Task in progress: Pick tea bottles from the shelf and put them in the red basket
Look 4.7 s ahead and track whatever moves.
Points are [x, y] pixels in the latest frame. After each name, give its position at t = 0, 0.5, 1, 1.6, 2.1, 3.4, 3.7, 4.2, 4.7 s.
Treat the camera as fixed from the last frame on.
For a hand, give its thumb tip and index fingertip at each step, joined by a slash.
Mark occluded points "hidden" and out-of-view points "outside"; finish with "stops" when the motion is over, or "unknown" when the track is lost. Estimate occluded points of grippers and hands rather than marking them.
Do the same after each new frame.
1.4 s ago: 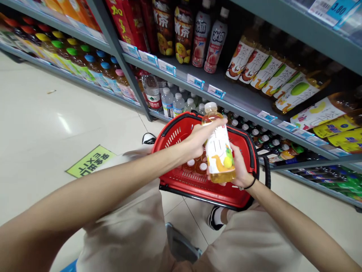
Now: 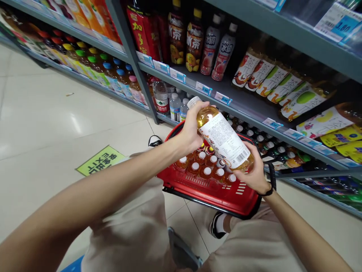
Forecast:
large yellow tea bottle with white and green label: [222, 137] [223, 135] [225, 137] [223, 138] [220, 136] [228, 134] [226, 135] [227, 135] [230, 135]
left hand: [210, 101]/[215, 107] [211, 94]/[221, 100] [212, 94]/[218, 100] [214, 100]/[218, 107] [212, 100]/[218, 104] [213, 101]/[218, 108] [210, 100]/[217, 107] [215, 100]/[222, 104] [217, 99]/[222, 105]
right hand: [232, 168]/[240, 142] [248, 145]/[221, 155] [244, 159]/[236, 148] [226, 165]/[243, 142] [245, 151]/[226, 153] [236, 158]/[259, 139] [232, 161]/[253, 141] [231, 160]/[250, 142] [235, 159]/[256, 142]

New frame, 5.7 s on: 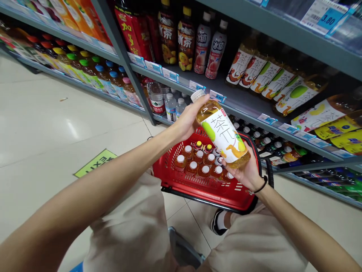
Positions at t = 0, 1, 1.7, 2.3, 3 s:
large yellow tea bottle with white and green label: [222, 133] [232, 172] [227, 187] [220, 186] [216, 184]
left hand: [210, 94]/[218, 104] [238, 171]/[236, 163] [227, 195]/[233, 187] [218, 193]/[223, 187] [215, 188]/[208, 187]
right hand: [243, 141]/[222, 149] [237, 170]/[235, 171] [233, 168]/[235, 170] [228, 168]/[232, 168] [224, 170]/[227, 171]

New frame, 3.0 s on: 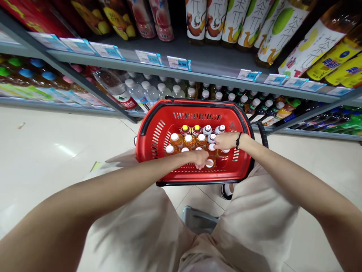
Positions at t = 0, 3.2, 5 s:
left hand: [210, 166]/[202, 168] [201, 154]/[199, 148] [198, 152]/[196, 149]
right hand: [214, 147]/[219, 147] [210, 152]/[212, 149] [208, 156]/[211, 153]

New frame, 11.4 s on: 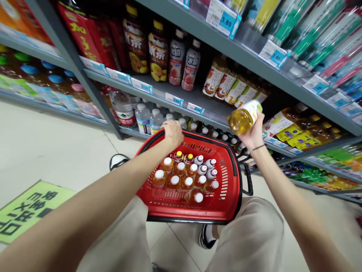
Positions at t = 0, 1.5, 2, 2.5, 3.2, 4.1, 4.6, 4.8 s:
large yellow tea bottle with white and green label: [246, 117] [208, 165] [202, 156] [201, 141] [202, 142] [200, 145] stops
left hand: [190, 130]/[180, 121] [203, 118]/[221, 140] [179, 108]/[194, 123] unknown
right hand: [255, 111]/[242, 110] [208, 160]/[195, 169] [216, 155]/[193, 168] [226, 149]/[212, 147] [212, 170]/[227, 148] [208, 175]/[219, 150] [215, 172]/[215, 147] [226, 152]/[208, 152]

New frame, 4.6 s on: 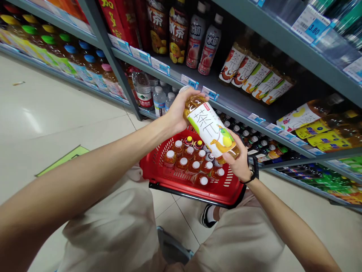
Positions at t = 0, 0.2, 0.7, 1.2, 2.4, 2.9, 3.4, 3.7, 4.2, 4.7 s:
left hand: [202, 89]/[202, 95] [201, 87]/[201, 93] [204, 92]/[203, 99] [202, 95]/[201, 100] [199, 89]/[203, 96] [198, 92]/[202, 95] [201, 92]/[203, 98] [201, 92]/[204, 99] [205, 95]/[207, 102] [202, 98]/[205, 102]
right hand: [223, 153]/[225, 131] [236, 137]/[218, 136] [235, 139]/[214, 153] [233, 138]/[213, 154] [224, 156]/[238, 136] [220, 157]/[237, 132] [224, 151]/[235, 131] [232, 143]/[233, 132] [237, 136]/[222, 138] [231, 141]/[215, 147]

